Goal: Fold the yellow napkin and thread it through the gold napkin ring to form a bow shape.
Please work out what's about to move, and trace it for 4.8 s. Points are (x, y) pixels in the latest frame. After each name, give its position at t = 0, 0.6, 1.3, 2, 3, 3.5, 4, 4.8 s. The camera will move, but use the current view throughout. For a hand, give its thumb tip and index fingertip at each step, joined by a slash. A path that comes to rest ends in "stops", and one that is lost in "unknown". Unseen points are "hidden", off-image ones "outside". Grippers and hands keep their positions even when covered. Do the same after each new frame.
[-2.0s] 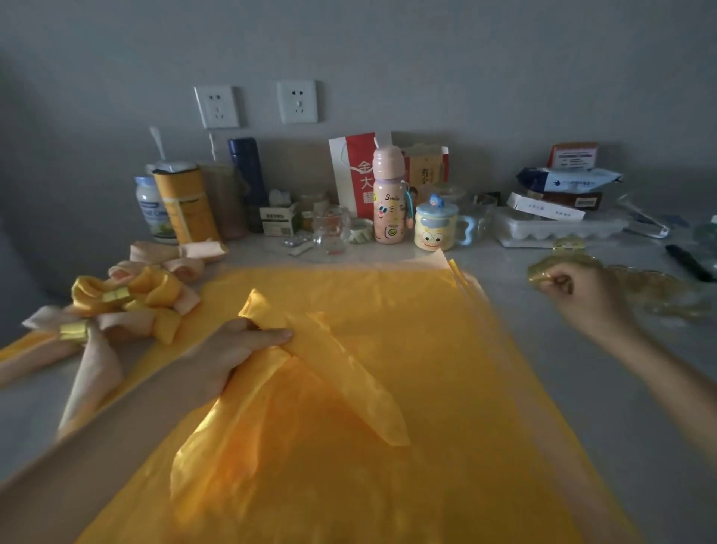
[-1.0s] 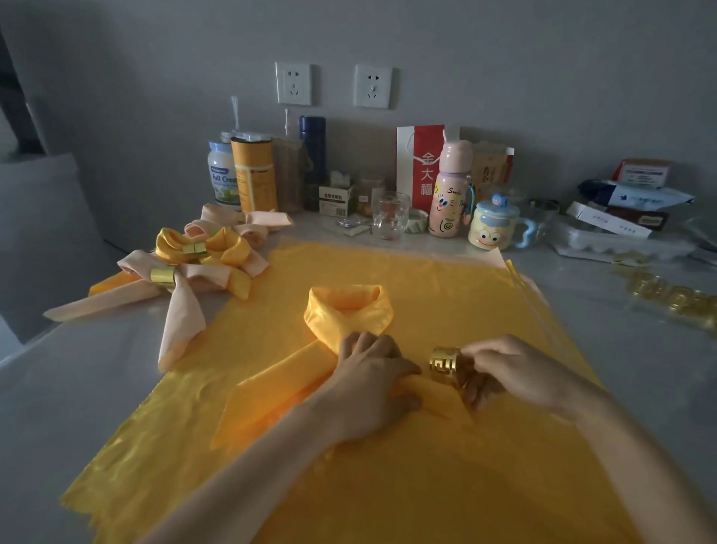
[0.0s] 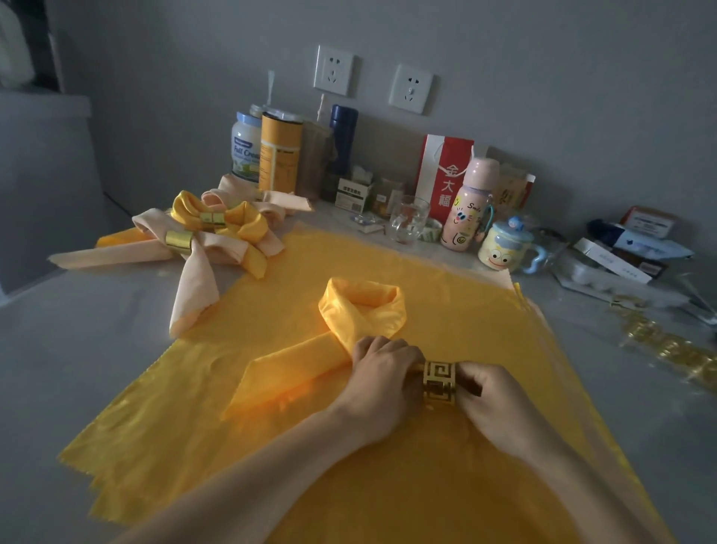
yellow satin napkin: (347, 334) (345, 332) (383, 353) (375, 336) (382, 324) (374, 343) (407, 343) (398, 298)
gold napkin ring: (439, 381) (424, 362) (393, 335) (391, 335) (400, 324) (388, 336) (394, 328) (416, 298)
left hand: (421, 364)/(430, 344) (427, 373)/(443, 321) (393, 346)/(410, 298) (362, 343)/(402, 289) (368, 321)/(380, 323) (376, 343)/(393, 315) (393, 339)/(409, 298) (400, 299)/(387, 281)
right hand: (438, 380)/(421, 384) (447, 357)/(456, 381) (481, 326)/(480, 312) (395, 340)/(381, 346) (409, 318)/(397, 313) (392, 345)/(383, 348) (419, 328)/(411, 336) (439, 310)/(421, 315)

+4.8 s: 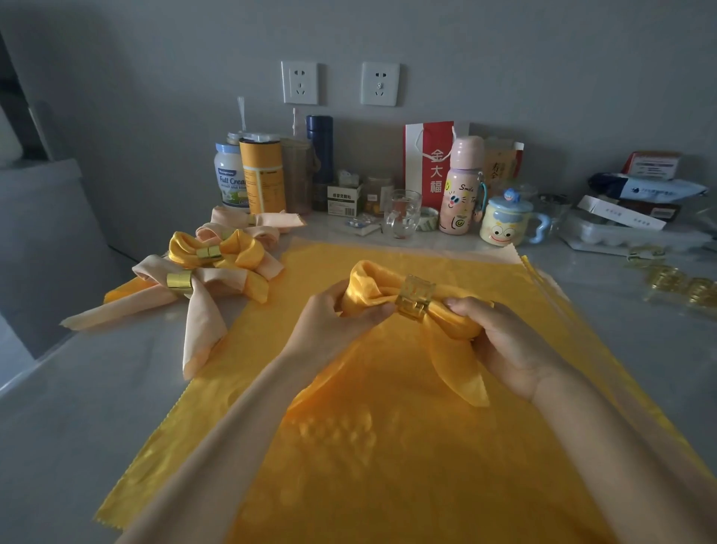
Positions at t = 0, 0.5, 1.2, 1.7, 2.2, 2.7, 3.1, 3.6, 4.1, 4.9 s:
yellow satin napkin: (398, 301) (398, 294) (398, 311) (401, 309) (414, 310) (400, 304) (377, 301) (373, 296) (398, 306) (416, 324)
gold napkin ring: (416, 297) (417, 288) (417, 305) (393, 301) (405, 306) (388, 300) (369, 293) (356, 287) (383, 297) (417, 312)
left hand: (399, 302)/(383, 285) (371, 278)/(380, 296) (360, 293)/(362, 312) (334, 266)/(349, 285) (415, 294)/(433, 327) (407, 300)/(407, 295) (388, 293)/(386, 291) (369, 275)/(373, 286) (376, 279)/(395, 298) (408, 304)/(405, 308)
right hand: (441, 304)/(425, 313) (439, 302)/(441, 292) (458, 281)/(481, 266) (435, 321)/(427, 303) (425, 307)/(436, 276) (451, 285)/(470, 288) (404, 323)/(413, 319) (396, 356)/(407, 350) (413, 299)/(395, 307) (415, 305)/(403, 323)

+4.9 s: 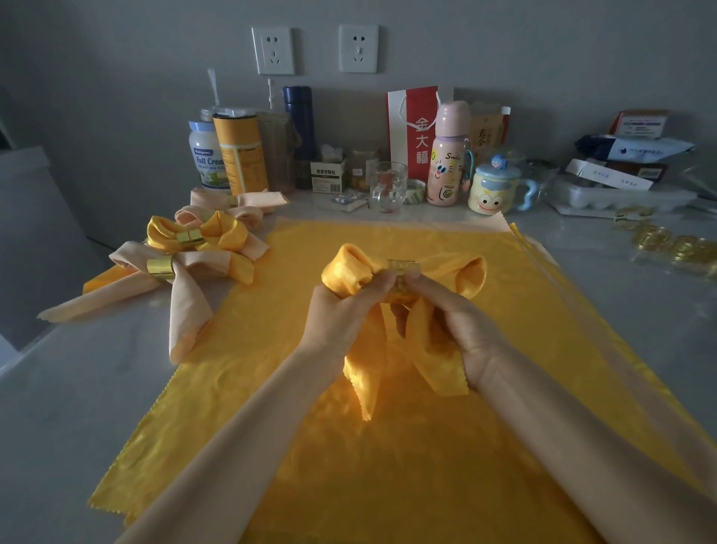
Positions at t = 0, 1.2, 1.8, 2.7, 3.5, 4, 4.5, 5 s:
yellow satin napkin: (401, 292) (381, 283) (198, 322) (154, 312) (131, 317) stops
gold napkin ring: (401, 278) (379, 277) (187, 315) (131, 313) (114, 314) stops
yellow satin napkin: (394, 359) (394, 359) (394, 359) (394, 359) (394, 359) (394, 359) (432, 350) (406, 369)
left hand: (395, 275)/(392, 279) (350, 246)/(351, 279) (141, 286)/(155, 303) (79, 338)/(73, 328) (445, 473)/(390, 371) (467, 453)/(447, 384) (378, 369)/(399, 333) (429, 451)/(408, 371)
right hand: (402, 275)/(391, 294) (405, 277)/(390, 289) (216, 327)/(236, 302) (163, 331)/(223, 286) (410, 358)/(408, 336) (522, 385)/(505, 363) (585, 389)/(533, 352) (520, 340)/(514, 355)

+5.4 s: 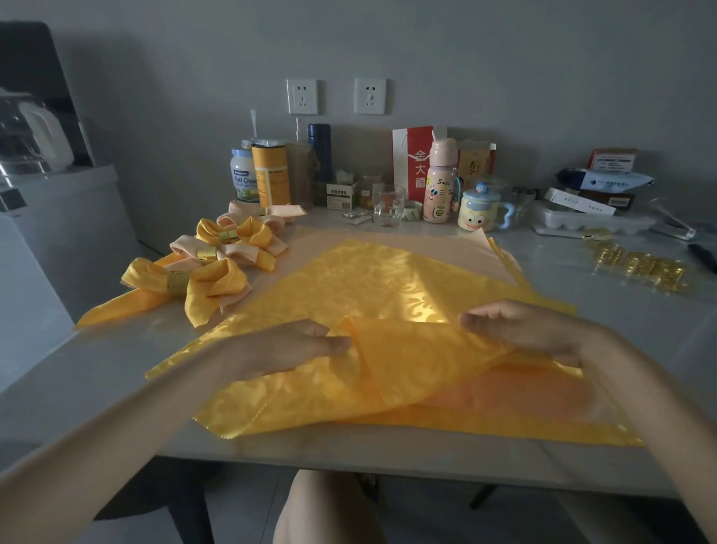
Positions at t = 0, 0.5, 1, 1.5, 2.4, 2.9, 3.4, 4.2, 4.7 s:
yellow satin napkin: (370, 331) (379, 353) (373, 337) (375, 343) (385, 340) (393, 330) (402, 327) (398, 301) (398, 301)
right hand: (454, 324)/(445, 337) (439, 343)/(433, 341) (411, 267)/(426, 287) (399, 268)/(420, 271) (414, 255)/(432, 269) (435, 259)/(445, 267) (446, 266)/(453, 272) (391, 317)/(381, 296) (377, 298)/(374, 289)

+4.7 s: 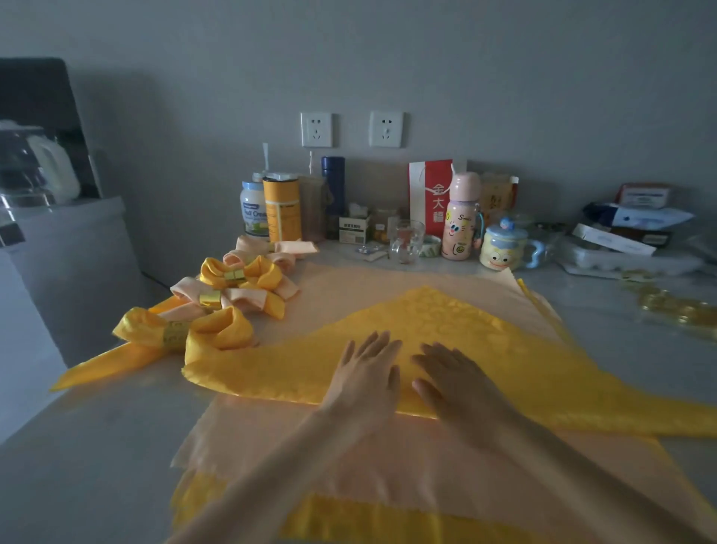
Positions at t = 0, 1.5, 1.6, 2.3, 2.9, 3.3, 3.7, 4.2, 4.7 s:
yellow satin napkin: (420, 350) (420, 350) (420, 350) (438, 374) (431, 373) (431, 374) (435, 375) (437, 379) (428, 384)
left hand: (393, 360)/(398, 327) (455, 387)/(432, 348) (456, 387)/(434, 349) (385, 324)/(382, 311) (398, 295)/(399, 301) (400, 293)/(400, 296) (399, 298)/(408, 297) (398, 296)/(411, 299) (400, 299)/(411, 303)
right hand: (415, 369)/(405, 346) (446, 396)/(444, 364) (485, 412)/(470, 367) (490, 333)/(500, 305) (474, 303)/(484, 313) (466, 299)/(470, 306) (471, 306)/(456, 296) (471, 308)/(458, 307) (420, 311)/(414, 297)

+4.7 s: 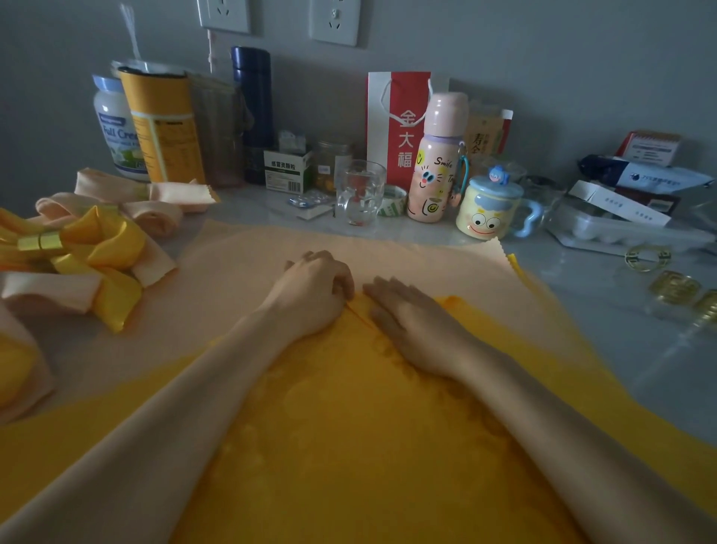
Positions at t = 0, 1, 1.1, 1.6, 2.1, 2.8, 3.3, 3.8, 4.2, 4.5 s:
yellow satin napkin: (375, 421) (398, 422) (397, 423) (394, 437) (379, 439) (390, 435) (390, 438) (372, 430) (389, 425) (393, 425)
left hand: (338, 285)/(355, 291) (388, 303)/(372, 281) (389, 298)/(372, 282) (377, 305)/(384, 295) (374, 321)/(364, 313) (376, 307)/(369, 292) (394, 303)/(380, 304) (373, 329)/(369, 324) (372, 337)/(374, 306) (376, 318)/(375, 297)
right hand: (369, 307)/(360, 280) (408, 314)/(402, 294) (412, 303)/(405, 291) (421, 318)/(415, 315) (375, 297)/(363, 280) (413, 316)/(402, 303) (419, 326)/(409, 316) (377, 319)/(371, 304) (445, 313)/(437, 299) (435, 330)/(425, 319)

